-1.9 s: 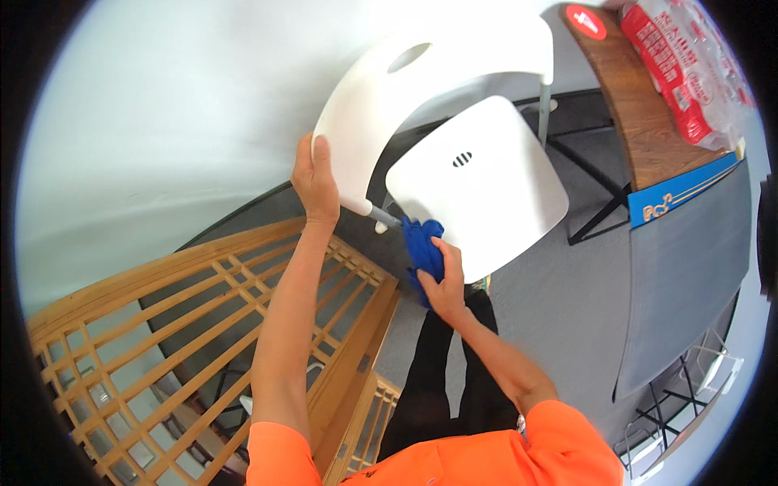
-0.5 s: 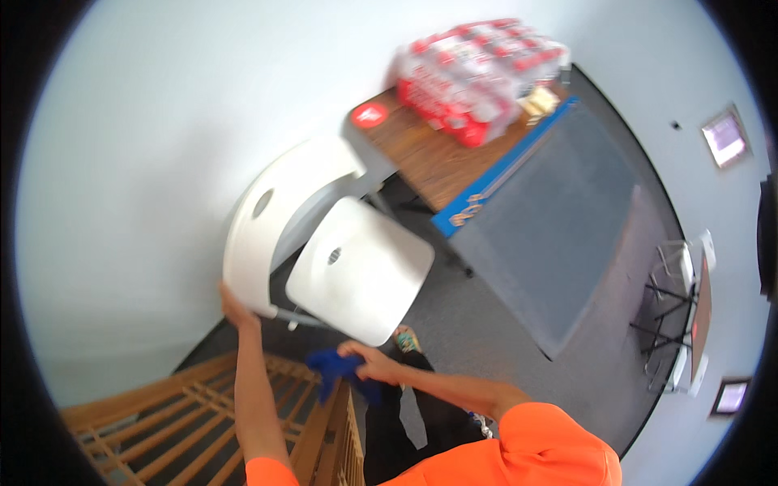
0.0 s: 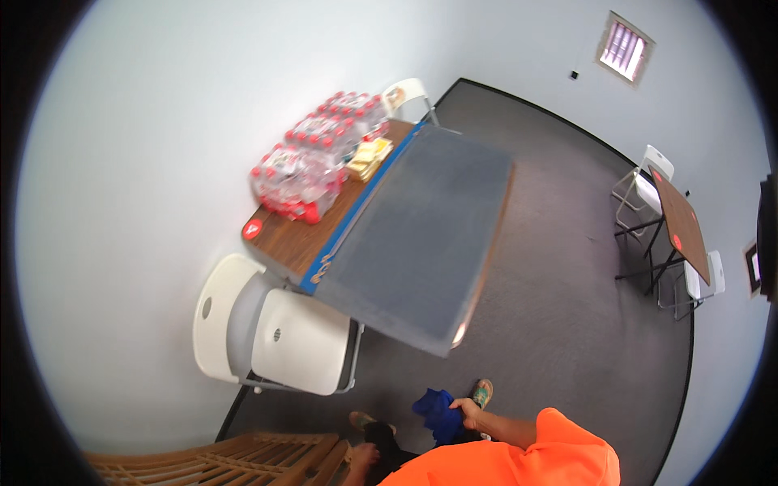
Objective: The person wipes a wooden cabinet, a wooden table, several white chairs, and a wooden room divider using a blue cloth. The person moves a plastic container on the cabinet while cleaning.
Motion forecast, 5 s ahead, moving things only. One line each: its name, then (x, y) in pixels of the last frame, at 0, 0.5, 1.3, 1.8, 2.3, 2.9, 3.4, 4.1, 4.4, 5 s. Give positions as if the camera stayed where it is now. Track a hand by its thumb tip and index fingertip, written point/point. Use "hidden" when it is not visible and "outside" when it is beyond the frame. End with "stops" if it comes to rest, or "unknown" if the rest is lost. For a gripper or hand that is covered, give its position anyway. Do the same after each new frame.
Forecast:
blue cloth: (438, 413) (566, 352) (592, 288) (587, 210) (549, 166) (455, 130) (420, 162) (393, 154) (446, 155) (392, 79)
left hand: (373, 443)/(375, 447) (569, 309)/(571, 308) (656, 98)/(678, 107) (622, 64)/(635, 65) (575, 40)/(582, 36) (438, 142)/(425, 136) (440, 147)/(426, 148) stops
right hand: (448, 406)/(438, 409) (577, 351)/(563, 347) (602, 289)/(591, 290) (594, 204)/(586, 207) (554, 160)/(547, 166) (460, 131)/(453, 126) (423, 167)/(414, 166) (402, 158)/(391, 152) (454, 150)/(445, 150) (404, 90)/(400, 80)

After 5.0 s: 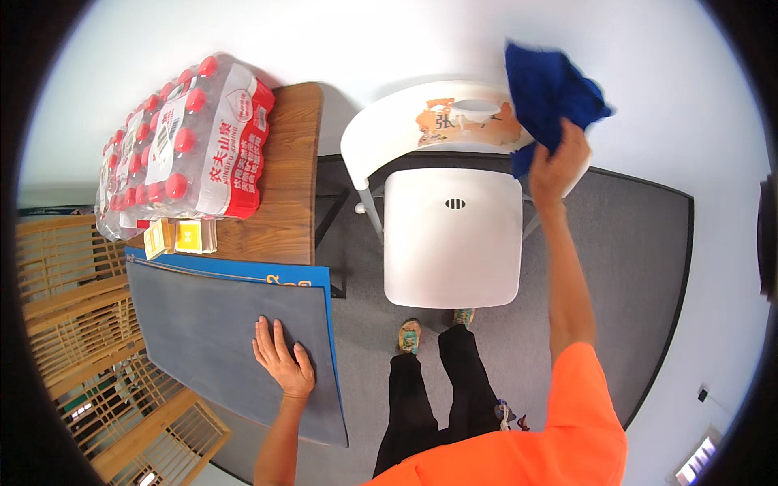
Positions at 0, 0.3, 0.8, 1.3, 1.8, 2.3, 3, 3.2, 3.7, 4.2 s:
blue cloth: (551, 97) (360, 121) (533, 115) (477, 270) (459, 198) (456, 284) (387, 296) (346, 316) (489, 424) (445, 471)
right hand: (542, 150)/(556, 124) (368, 162)/(360, 138) (561, 137)/(559, 105) (497, 284)/(498, 261) (463, 194)/(463, 178) (469, 284)/(466, 268) (411, 291)/(405, 291) (368, 308)/(359, 307) (503, 422)/(498, 409) (456, 472)/(452, 467)

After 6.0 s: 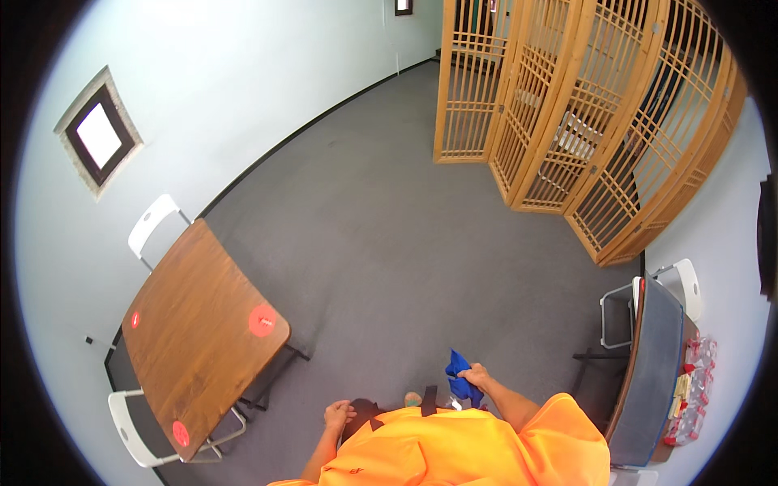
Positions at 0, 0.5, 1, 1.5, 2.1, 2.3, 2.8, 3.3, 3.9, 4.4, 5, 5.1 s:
blue cloth: (462, 379) (444, 325) (426, 270) (420, 174) (454, 131) (496, 81) (541, 46) (546, 32) (537, 84) (549, 97) outside outside
left hand: (347, 406)/(350, 405) (345, 313)/(346, 314) (335, 251)/(337, 254) (336, 189)/(337, 192) (396, 102)/(399, 103) (421, 72)/(422, 70) (447, 42)/(442, 39) (442, 47)/(439, 48) (442, 46)/(437, 47) (442, 47)/(437, 47) (446, 51)/(438, 49) (446, 52)/(438, 50)
right hand: (456, 376)/(465, 374) (436, 323)/(446, 325) (424, 261)/(431, 271) (416, 168)/(422, 169) (459, 124)/(467, 126) (499, 79)/(506, 76) (539, 56)/(537, 49) (550, 39)/(544, 32) (540, 87)/(539, 82) (548, 101)/(548, 96) outside outside

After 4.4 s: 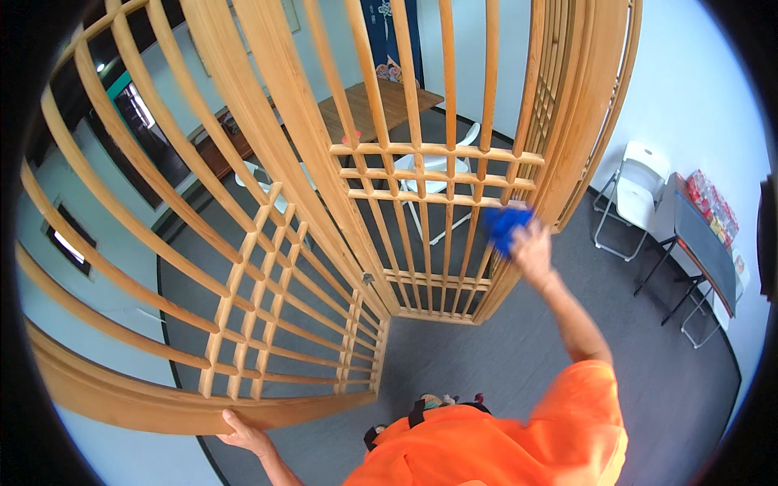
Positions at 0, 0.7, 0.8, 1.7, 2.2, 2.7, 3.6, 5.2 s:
blue cloth: (506, 227) hidden hidden outside outside (351, 200) (170, 65) (64, 335)
left hand: (222, 410)/(210, 406) (237, 405)/(217, 408) (237, 402)/(217, 406) (236, 406)/(214, 402) (237, 409)/(218, 405) (240, 405)/(223, 404) (244, 403)/(224, 403) (225, 424)/(225, 397)

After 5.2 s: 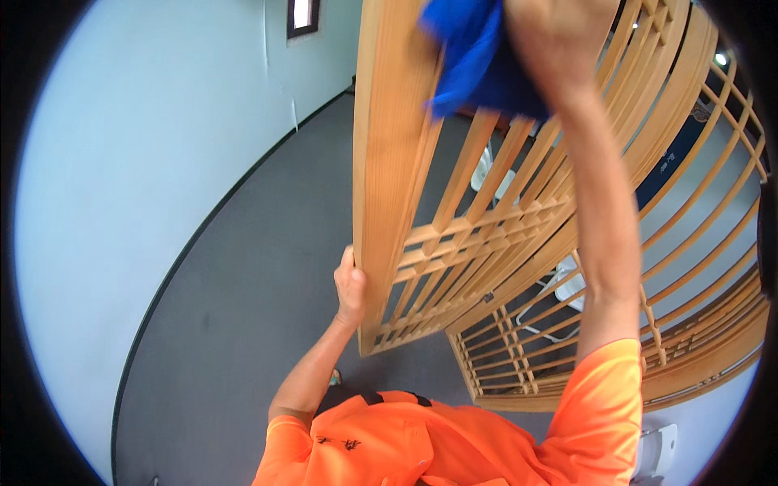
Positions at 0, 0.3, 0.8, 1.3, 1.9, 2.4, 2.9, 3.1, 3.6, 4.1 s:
blue cloth: (480, 55) (413, 250) (435, 329) (446, 281) (383, 332) (429, 325) (433, 310) (425, 330) (453, 320) (373, 321)
left hand: (357, 266)/(371, 247) (317, 246)/(368, 239) (324, 247)/(343, 232) (323, 246)/(346, 237) (340, 298)/(352, 278) (355, 305)/(355, 281) (311, 296)/(316, 282) (274, 282)/(275, 277) (324, 290)/(329, 268) (329, 309)/(333, 284)
right hand: outside (394, 277)/(381, 271) (446, 322)/(457, 301) (418, 292)/(448, 281) (398, 328)/(417, 322) (415, 329)/(430, 327) (413, 323)/(431, 316) (431, 328)/(441, 323) (435, 321)/(453, 317) (349, 329)/(367, 320)

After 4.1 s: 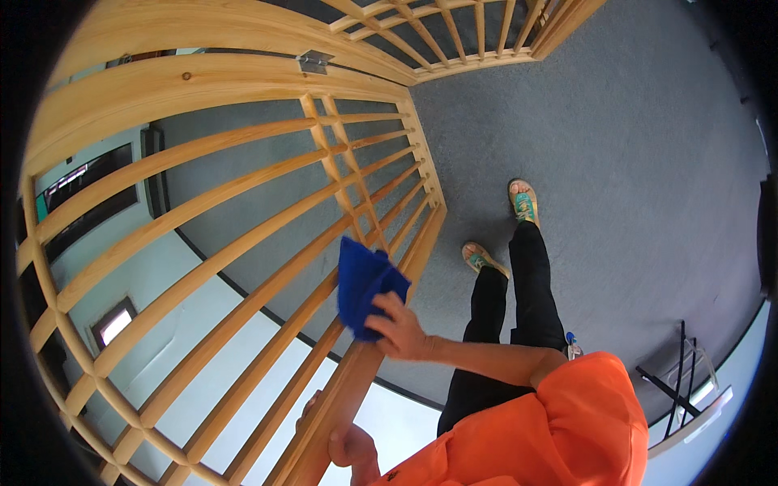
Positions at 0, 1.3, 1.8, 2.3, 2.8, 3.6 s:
blue cloth: (366, 286) (411, 282) (548, 209) (445, 260) (365, 295) (240, 262)
left hand: (334, 429)/(305, 402) (338, 379)/(324, 370) (383, 358)/(384, 345) (405, 387)/(413, 383) (316, 371)/(323, 368) (216, 312)/(219, 310)
right hand: (380, 324)/(362, 307) (415, 292)/(409, 268) (532, 228)/(532, 206) (489, 334)/(489, 316) (352, 297)/(349, 288) (233, 261)/(234, 244)

